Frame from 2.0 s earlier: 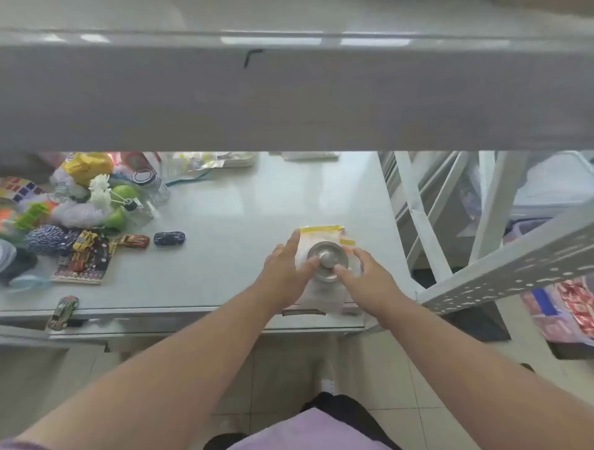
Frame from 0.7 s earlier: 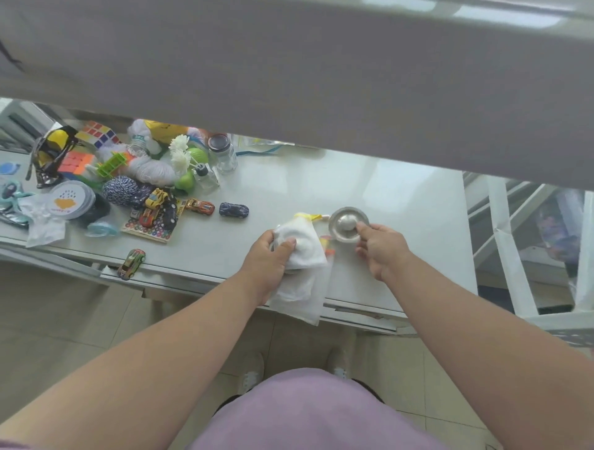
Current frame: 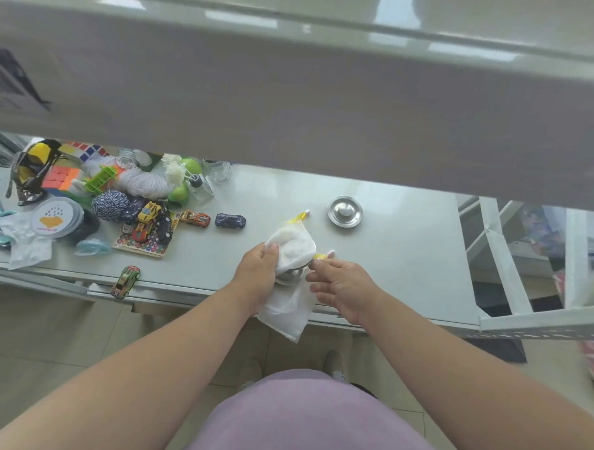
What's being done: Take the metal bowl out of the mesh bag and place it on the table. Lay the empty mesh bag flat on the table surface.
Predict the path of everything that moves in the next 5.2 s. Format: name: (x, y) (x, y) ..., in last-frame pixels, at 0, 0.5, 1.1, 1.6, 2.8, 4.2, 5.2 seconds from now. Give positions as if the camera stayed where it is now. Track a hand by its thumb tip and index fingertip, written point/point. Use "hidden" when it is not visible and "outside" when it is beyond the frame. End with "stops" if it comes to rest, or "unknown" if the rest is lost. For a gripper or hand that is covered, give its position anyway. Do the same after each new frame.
small round steel bowl: (291, 273) (320, 250) (344, 250) stops
white mesh bag with yellow trim: (291, 249) (304, 264) (274, 256) (278, 260) (298, 256) (430, 239) (430, 239)
white mesh bag with yellow trim: (292, 302) (294, 310) (281, 294) (284, 299) hidden (352, 252) (386, 227)
left hand: (275, 242)/(287, 251) (293, 277)/(299, 261) (267, 264)/(267, 256) (268, 267)/(274, 262) (293, 243)/(297, 228) (360, 247)/(366, 215) (368, 252)/(375, 226)
right hand: (312, 262)/(308, 269) (327, 254)/(317, 262) (355, 259)/(351, 272) (302, 272)/(298, 280) (361, 260)/(360, 271) (395, 241)/(391, 247) (393, 267)/(397, 257)

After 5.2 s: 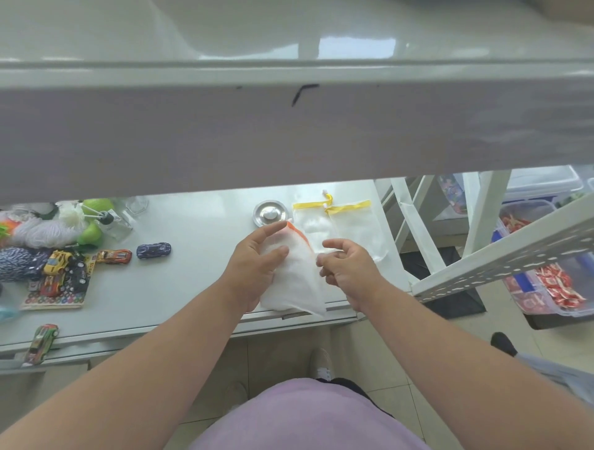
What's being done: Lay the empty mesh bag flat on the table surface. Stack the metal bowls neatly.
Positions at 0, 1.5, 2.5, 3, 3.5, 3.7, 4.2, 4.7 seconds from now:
small round steel bowl: (263, 255) (263, 255) (263, 255) (250, 245) (241, 246) stops
white mesh bag with orange trim: (293, 269) (321, 272) (314, 262) stops
left hand: (288, 249)/(289, 222) (295, 248)/(300, 219) (227, 253)/(228, 226) (251, 262)/(259, 254) (237, 262)/(246, 243) (236, 295)/(238, 266) (244, 303)/(245, 279) (246, 277)/(248, 242)
right hand: (319, 257)/(323, 247) (365, 247)/(367, 232) (258, 232)/(254, 212) (262, 258)/(258, 245) (255, 256)/(250, 242) (265, 291)/(261, 269) (268, 307)/(257, 283) (253, 278)/(253, 242)

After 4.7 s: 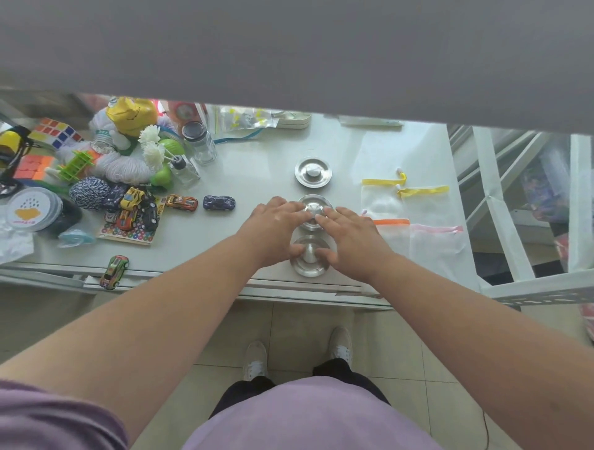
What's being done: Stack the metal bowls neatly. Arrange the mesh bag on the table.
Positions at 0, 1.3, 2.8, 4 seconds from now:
white mesh bag with yellow trim: (428, 208) (428, 208) (429, 185) (432, 198)
white mesh bag with yellow trim: (382, 199) (382, 199) (379, 180) (379, 190)
left hand: (309, 246)/(314, 211) (367, 220)/(369, 199) (381, 196)/(371, 187) (387, 279)/(390, 244)
right hand: (315, 249)/(318, 212) (415, 213)/(413, 196) (410, 200)/(416, 182) (452, 265)/(457, 249)

